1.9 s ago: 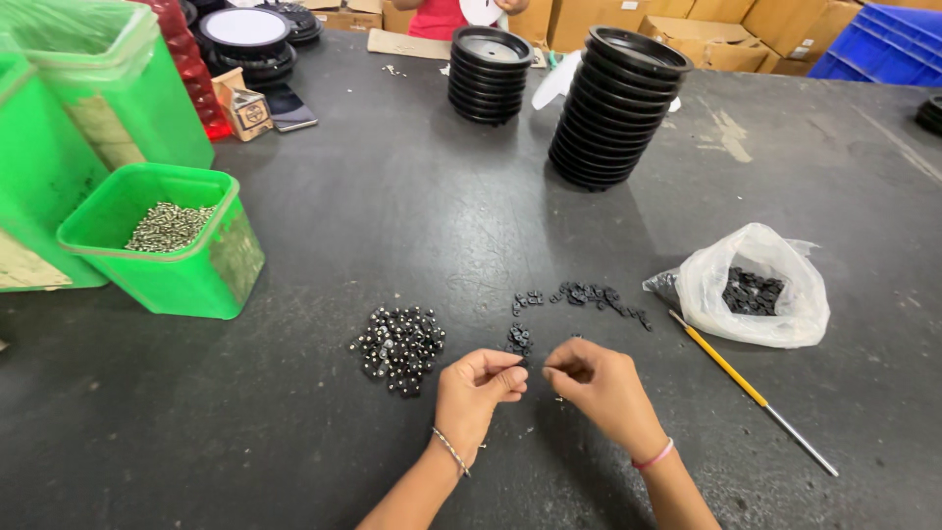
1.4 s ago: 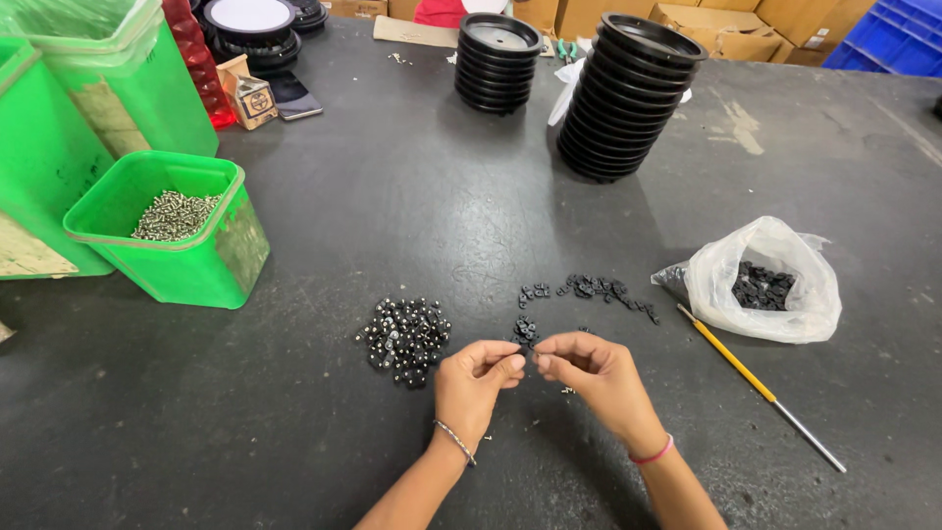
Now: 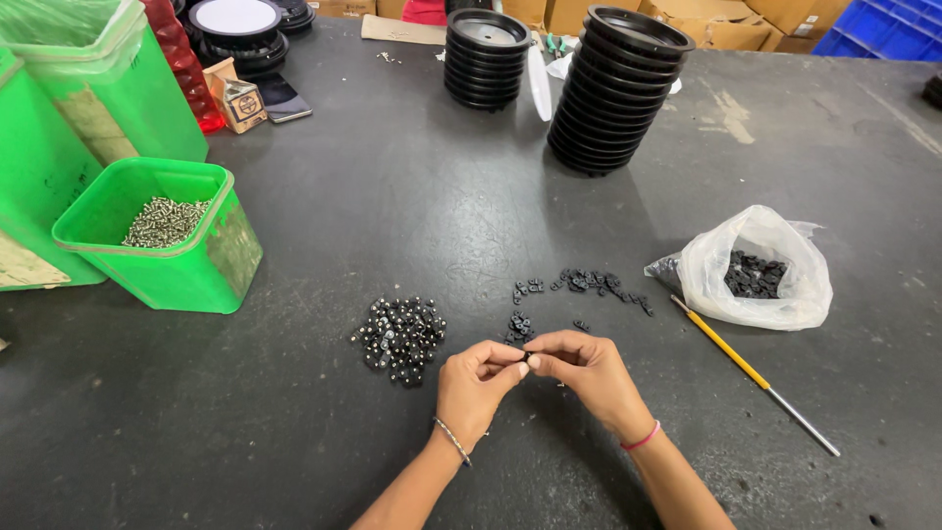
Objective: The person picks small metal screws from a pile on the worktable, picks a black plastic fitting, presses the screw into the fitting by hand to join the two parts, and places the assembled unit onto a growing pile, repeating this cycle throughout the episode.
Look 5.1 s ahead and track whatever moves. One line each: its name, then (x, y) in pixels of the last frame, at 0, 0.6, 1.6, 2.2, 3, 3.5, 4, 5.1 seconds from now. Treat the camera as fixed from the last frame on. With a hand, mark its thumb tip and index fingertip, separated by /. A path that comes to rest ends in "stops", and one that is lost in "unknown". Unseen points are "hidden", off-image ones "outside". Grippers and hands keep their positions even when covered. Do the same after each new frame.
small black plastic fitting: hidden hidden hidden (499, 352) (516, 349) (523, 355) (529, 355) (494, 338)
left hand: (523, 367)/(522, 359) (431, 331)/(430, 321) (481, 355)/(492, 336) (496, 358)/(488, 352) (512, 358)/(510, 353) (517, 364)/(516, 356) (523, 365)/(522, 353) (498, 345)/(501, 339)
right hand: (538, 362)/(530, 349) (549, 337)/(545, 316) (585, 323)/(584, 309) (556, 342)/(558, 334) (529, 356)/(527, 347) (535, 362)/(531, 341) (538, 358)/(534, 346) (565, 346)/(568, 340)

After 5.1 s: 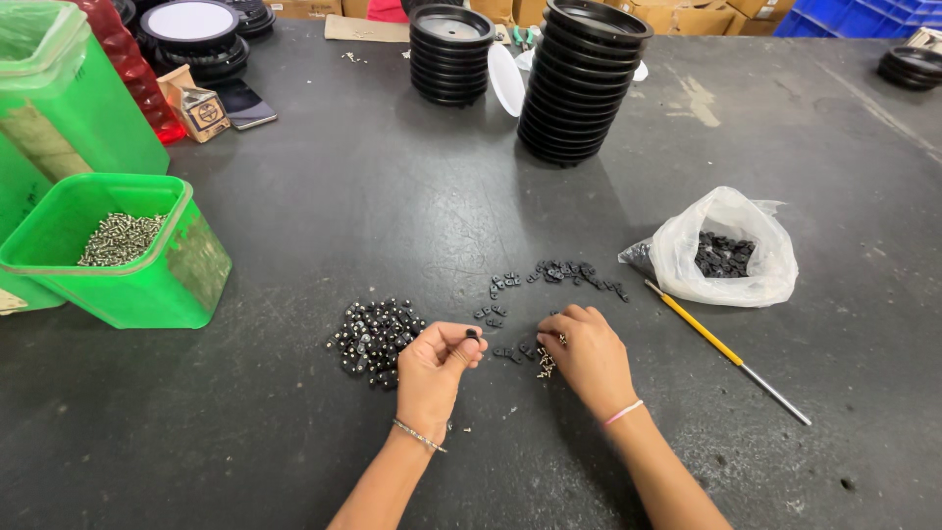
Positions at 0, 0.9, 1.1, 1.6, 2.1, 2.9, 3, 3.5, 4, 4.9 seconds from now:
yellow-handled screwdriver: (727, 352) (727, 352) (727, 352) (727, 352) (727, 352) (727, 352) (726, 347) (610, 321) (590, 329) (600, 328)
small black plastic fitting: (471, 334) (472, 337) (481, 338) (497, 346) (500, 351) (489, 338) (487, 335) (466, 326) (465, 328) (469, 337)
left hand: (475, 341)/(478, 335) (477, 343)/(478, 340) (486, 347)/(486, 341) (501, 355)/(494, 350) (504, 359)/(495, 354) (484, 345)/(485, 333) (482, 344)/(486, 332) (460, 333)/(467, 321) (460, 333)/(467, 321) (468, 341)/(472, 333)
right hand: (542, 338)/(545, 332) (552, 318)/(549, 312) (532, 336)/(525, 324) (512, 348)/(505, 342) (513, 350)/(507, 334) (643, 297)/(646, 291) (680, 307)/(686, 300) (561, 319)/(557, 300) (529, 339)/(526, 321) (538, 342)/(528, 330)

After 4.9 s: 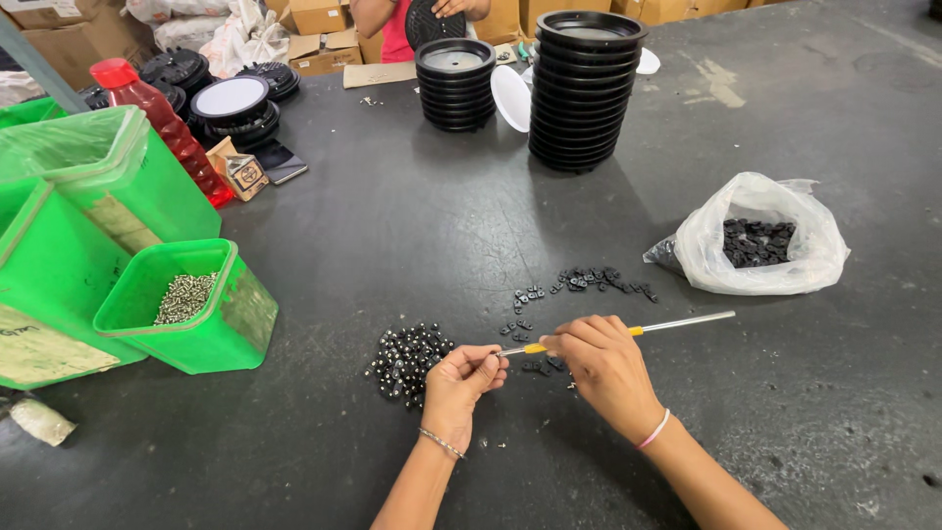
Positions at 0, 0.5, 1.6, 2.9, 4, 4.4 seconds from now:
yellow-handled screwdriver: (618, 334) (607, 348) (600, 345) (606, 340) (607, 340) (735, 329)
left hand: (495, 358)/(499, 349) (499, 360)/(502, 351) (499, 360)/(501, 351) (498, 361)/(501, 352) (503, 362)/(507, 354) (421, 335)/(417, 325)
right hand: (559, 354)/(547, 343) (553, 359)/(550, 347) (555, 361)/(557, 345) (562, 355)/(566, 343) (571, 348)/(569, 345) (682, 314)/(675, 306)

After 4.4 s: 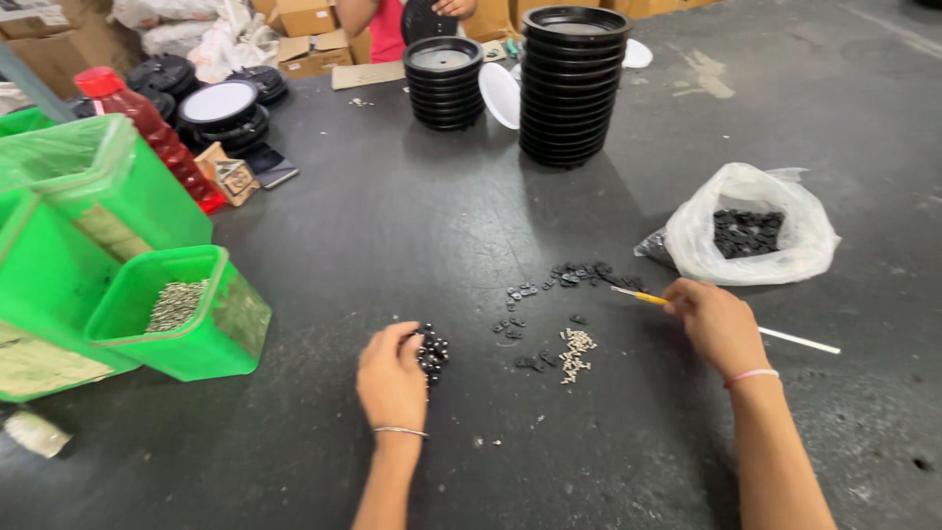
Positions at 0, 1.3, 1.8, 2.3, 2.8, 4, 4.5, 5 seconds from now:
left hand: (414, 335)/(409, 325) (519, 369)/(517, 364) (518, 371)/(517, 359) (515, 368)/(514, 361) (518, 371)/(517, 365) (516, 366)/(518, 351) (522, 370)/(520, 363) (526, 372)/(524, 366)
right hand: (673, 306)/(667, 299) (562, 349)/(557, 339) (563, 356)/(566, 350) (540, 356)/(533, 349) (531, 365)/(531, 360) (569, 378)/(563, 374) (545, 359)/(536, 351) (538, 363)/(533, 357)

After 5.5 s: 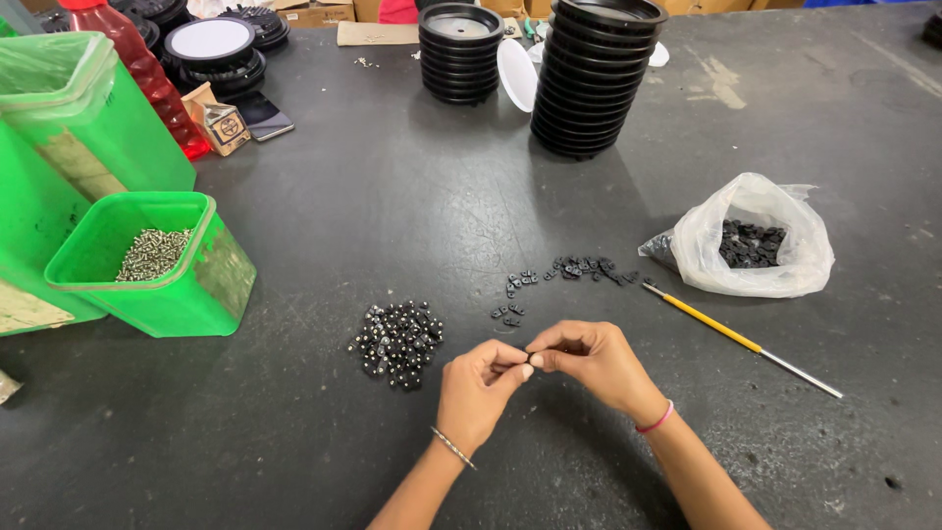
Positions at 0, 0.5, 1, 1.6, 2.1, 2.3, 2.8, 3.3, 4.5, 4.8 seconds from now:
left hand: (528, 367)/(526, 359) (403, 338)/(403, 321) (512, 353)/(520, 354) (514, 358)/(514, 350) (514, 358)/(514, 350) (514, 359)/(514, 351) (519, 363)/(519, 355) (511, 349)/(513, 341) (516, 353)/(517, 348) (521, 356)/(521, 349)
right hand: (540, 358)/(533, 352) (552, 349)/(552, 337) (536, 362)/(534, 351) (558, 359)/(559, 352) (534, 357)/(533, 349) (533, 359)/(531, 353) (536, 358)/(529, 351) (556, 358)/(552, 344) (538, 350)/(535, 341) (537, 352)/(534, 344)

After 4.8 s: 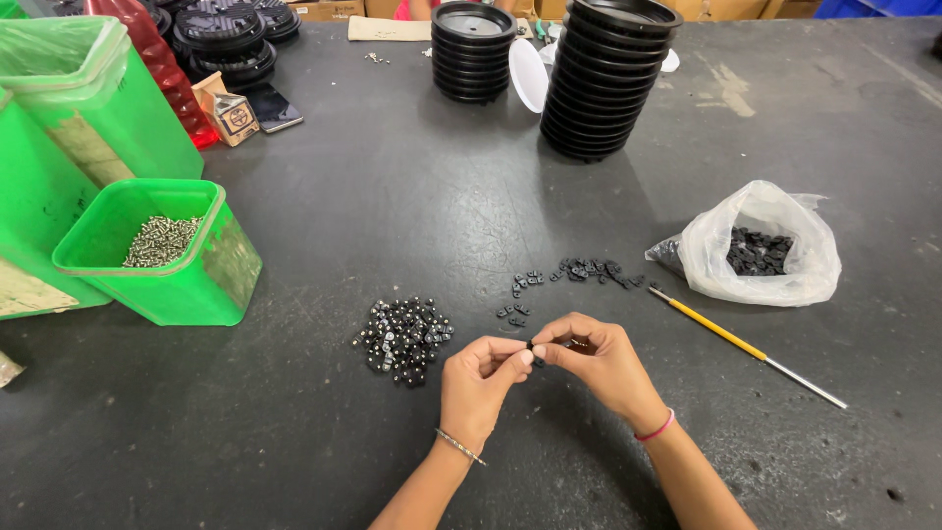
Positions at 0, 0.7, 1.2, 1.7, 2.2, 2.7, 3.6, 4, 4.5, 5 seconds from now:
left hand: (526, 355)/(526, 349) (446, 326)/(447, 323) (494, 356)/(493, 341) (510, 354)/(510, 341) (511, 353)/(514, 343) (516, 354)/(514, 347) (517, 348)/(518, 337) (512, 348)/(515, 337) (513, 350)/(515, 341) (518, 355)/(516, 345)
right hand: (542, 352)/(539, 344) (586, 312)/(582, 296) (538, 368)/(539, 356) (561, 343)/(556, 330) (554, 351)/(554, 342) (534, 358)/(536, 350) (565, 330)/(560, 316) (567, 332)/(570, 322) (571, 356)/(567, 348) (564, 355)/(565, 348)

